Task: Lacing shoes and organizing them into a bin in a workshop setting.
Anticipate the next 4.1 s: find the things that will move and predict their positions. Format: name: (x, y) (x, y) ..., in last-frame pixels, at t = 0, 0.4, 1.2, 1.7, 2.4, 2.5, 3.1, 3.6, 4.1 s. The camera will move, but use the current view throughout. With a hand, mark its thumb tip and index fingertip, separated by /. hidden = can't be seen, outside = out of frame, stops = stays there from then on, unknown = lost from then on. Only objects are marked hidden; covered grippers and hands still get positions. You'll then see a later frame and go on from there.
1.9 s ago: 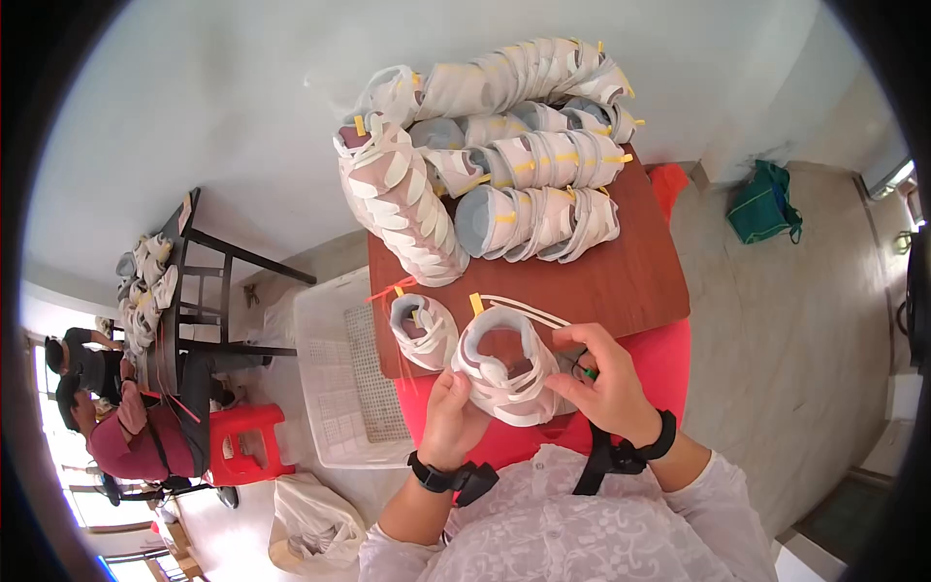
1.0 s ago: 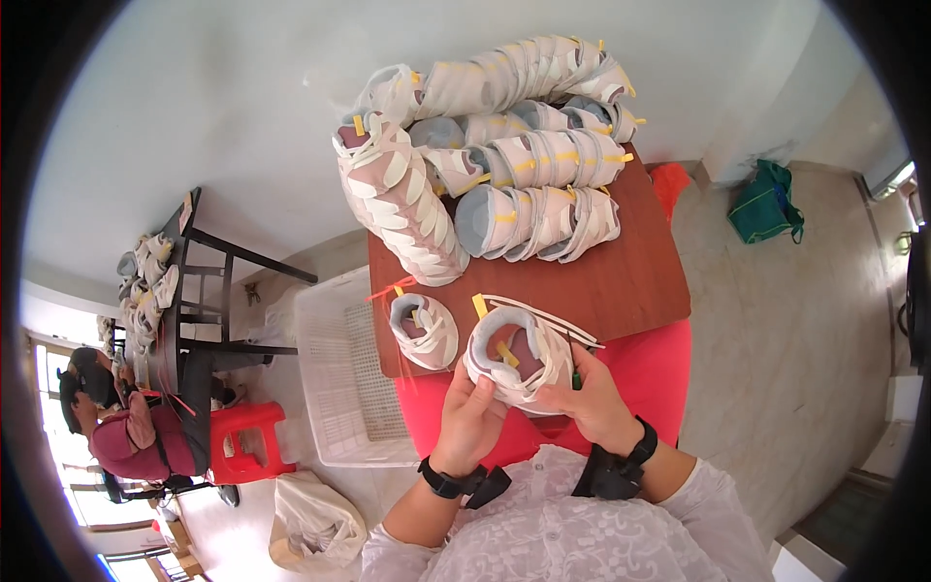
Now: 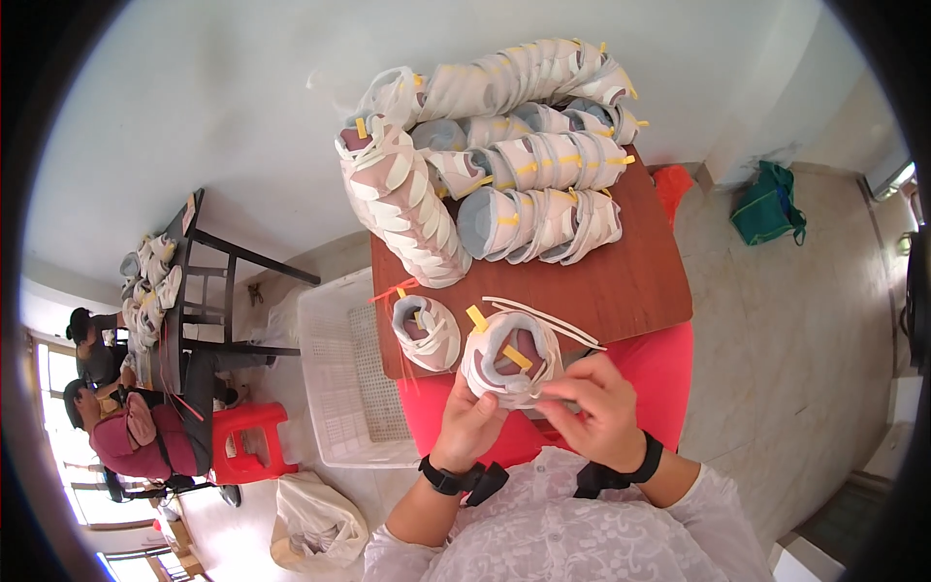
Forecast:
white and pink laced shoe upper: (512, 359) (522, 364) (531, 386) (522, 381) (514, 392) (516, 392) (533, 385) (541, 393) (540, 397)
green-handled lacing awl: hidden hidden hidden (564, 444) (556, 450) (555, 451) (549, 457) (576, 456) (576, 462)
left hand: (490, 394)/(490, 337) (500, 410)/(483, 349) (514, 443)/(511, 405) (528, 437)/(508, 384) (521, 462)/(521, 420) (521, 460)/(524, 425) (525, 449)/(529, 403) (529, 453)/(536, 415) (468, 427)/(524, 414)
right hand: (541, 406)/(553, 385) (545, 418)/(545, 401) (565, 421)/(559, 408) (564, 423)/(558, 412) (562, 429)/(551, 421) (563, 428)/(555, 417) (564, 430)/(552, 427) (576, 425)/(568, 419) (582, 427)/(578, 427)

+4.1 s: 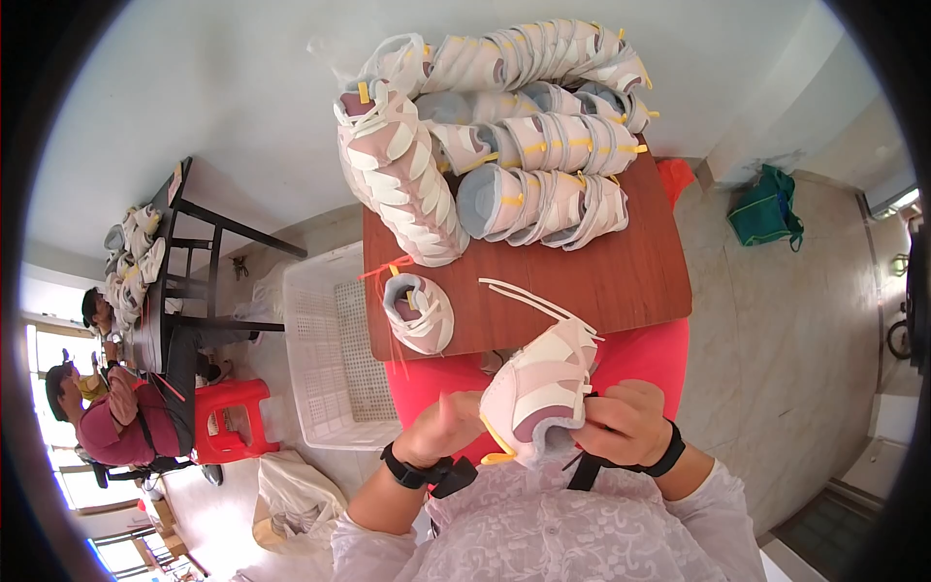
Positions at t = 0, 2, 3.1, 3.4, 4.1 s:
white and pink laced shoe upper: (538, 390) (557, 342) (543, 343) (552, 355) (549, 407)
green-handled lacing awl: (573, 458) (556, 419) (610, 350) (602, 347) hidden
left hand: (463, 420)/(521, 406) (512, 344)/(514, 325) (539, 373)/(543, 345) (504, 352)/(513, 318) (524, 374)/(531, 369)
right hand: (580, 422)/(577, 423) (553, 389)/(540, 374) (573, 357)/(600, 313) (572, 361)/(577, 338) (564, 378)/(556, 376)

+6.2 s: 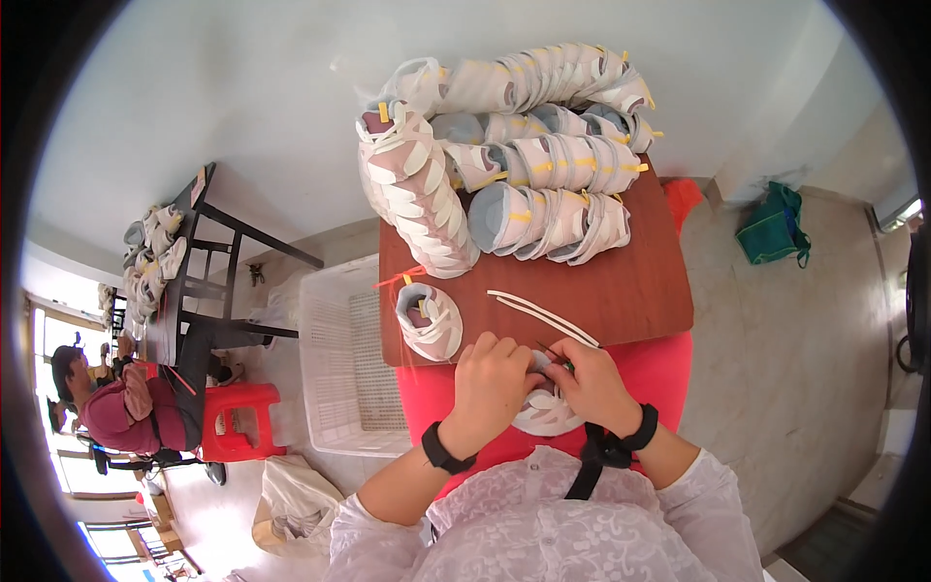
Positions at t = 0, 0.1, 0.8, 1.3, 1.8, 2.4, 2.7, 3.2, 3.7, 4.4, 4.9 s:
white and pink laced shoe upper: (547, 400) (551, 393) (553, 377) (552, 383) (559, 364) (544, 339) (547, 342) (548, 336) (543, 342) (543, 346) (543, 352)
green-handled lacing awl: (564, 364) (568, 360) (572, 341) (574, 351) (583, 340) (593, 325) (594, 325) (592, 330) stops
left hand: (533, 375)/(526, 367) (536, 368)/(529, 359) (533, 346)/(527, 340) (533, 351)/(527, 346) (524, 350)/(521, 343) (532, 376)/(532, 367) (534, 377)/(534, 369) (531, 367)/(531, 361) (533, 366)/(530, 358) (537, 368)/(529, 360) (529, 369)/(527, 365)
right hand: (549, 368)/(552, 356) (549, 362)/(553, 351) (553, 351)/(555, 334) (561, 357)/(562, 335) (569, 351)/(555, 334) (565, 344)/(557, 323) (566, 344)/(558, 323) (562, 347)/(556, 327) (557, 351)/(552, 326) stops

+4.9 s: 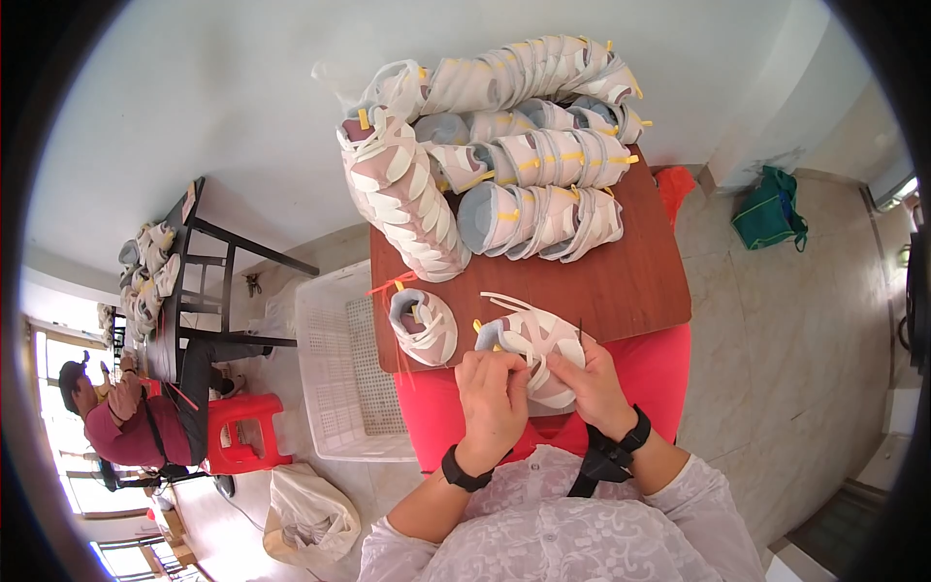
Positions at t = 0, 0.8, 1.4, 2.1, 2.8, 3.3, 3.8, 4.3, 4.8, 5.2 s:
white and pink laced shoe upper: (537, 354) (549, 357) (544, 353) (525, 352) (520, 350) (523, 356) (522, 357) (522, 355) (555, 408) (540, 410)
green-handled lacing awl: (580, 330) (595, 320) (596, 353) (565, 373) (553, 369) (561, 369) (548, 350) (568, 361) (587, 368) (574, 370)
left hand: (523, 371)/(521, 368) (529, 387)/(529, 369) (530, 382)/(533, 373) (533, 385)/(530, 375) (533, 388)/(529, 379) (535, 387)/(533, 377) (538, 387)/(540, 378) (535, 391)/(539, 386) (516, 409)/(519, 384) (515, 396)/(530, 381)
right hand: (551, 356)/(544, 333) (566, 345)/(559, 327) (566, 343)/(575, 315) (550, 375)/(551, 362) (552, 372)/(555, 364) (551, 379)/(549, 367) (545, 361)/(550, 348) (553, 374)/(558, 349) (557, 390)/(552, 370) (552, 391)/(547, 363)

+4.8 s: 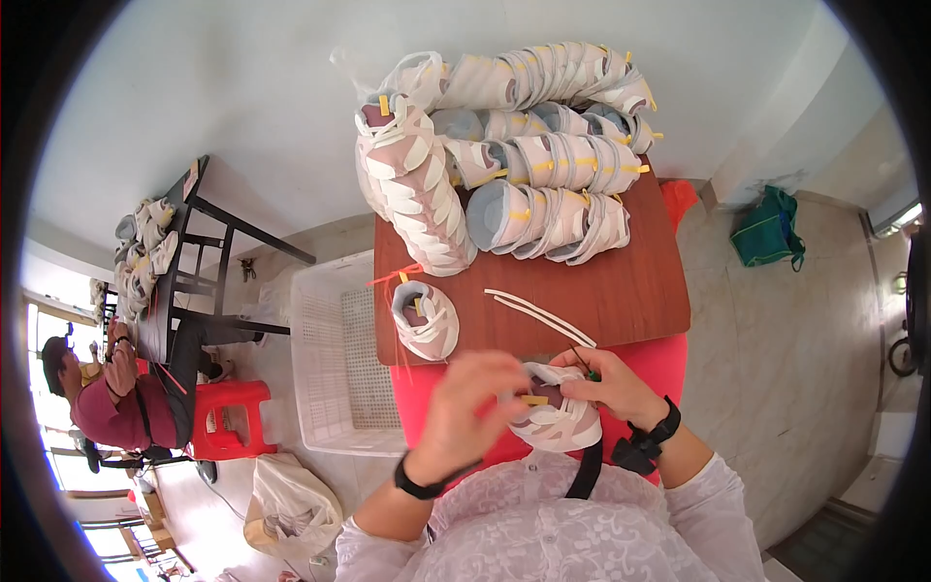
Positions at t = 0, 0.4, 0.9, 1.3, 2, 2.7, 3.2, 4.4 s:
white and pink laced shoe upper: (556, 409) (541, 411) (542, 408) (536, 405) (538, 398) (542, 396) (537, 384) (542, 411)
green-handled lacing awl: (589, 371) (576, 372) (560, 378) (546, 383) (572, 370) (574, 367) (601, 352) hidden
left hand: (520, 407)/(525, 383) (516, 395)/(532, 381) (522, 380)/(532, 375) (533, 383)/(539, 372) (522, 373)/(531, 366) (529, 378)/(542, 364) (510, 367)/(525, 352) (520, 373)/(529, 358)
right hand: (559, 391)/(553, 372) (554, 392)/(551, 364) (557, 390)/(556, 385) (545, 389)/(549, 379) (560, 378)/(563, 360) (563, 373)/(569, 364) (580, 355)/(580, 343) (559, 392)/(549, 382)

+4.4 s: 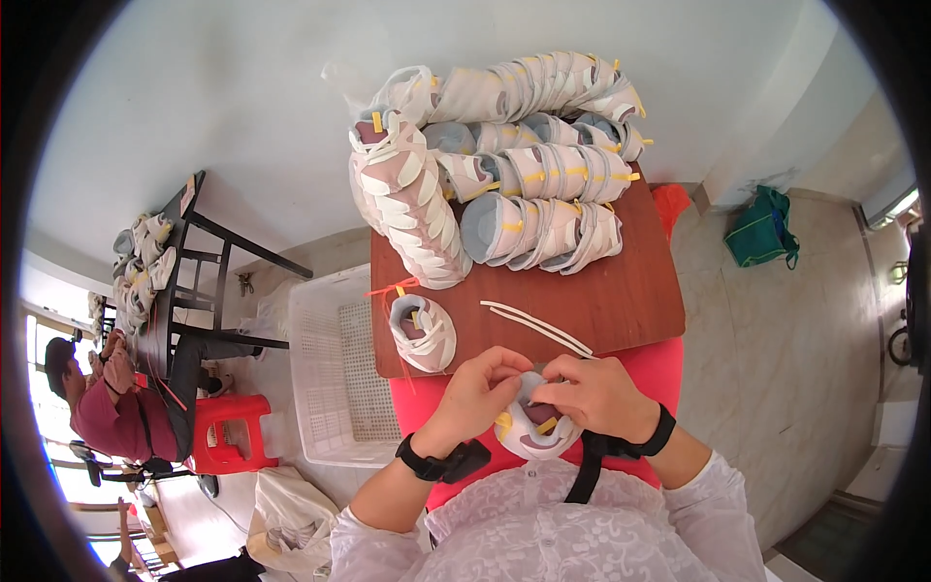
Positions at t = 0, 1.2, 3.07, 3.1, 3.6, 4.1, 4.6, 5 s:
white and pink laced shoe upper: (540, 418) (556, 414) (566, 403) (565, 405) (548, 366) (536, 342) (545, 343) (541, 366)
green-handled lacing awl: hidden (577, 378) (574, 354) (574, 354) (593, 346) (594, 358) (599, 328) hidden
left hand: (517, 382)/(526, 367) (542, 392)/(537, 379) (546, 387)/(543, 375) (546, 385)/(541, 370) (508, 354)/(512, 332) (505, 354)/(504, 342) (519, 353)/(500, 311) (513, 353)/(512, 315)
right hand: (556, 399)/(545, 389) (554, 383)/(561, 380) (557, 385)/(550, 370) (557, 385)/(550, 371) (584, 365)/(576, 338) (566, 354)/(559, 344) (590, 334)/(570, 327) (578, 342)/(549, 345)

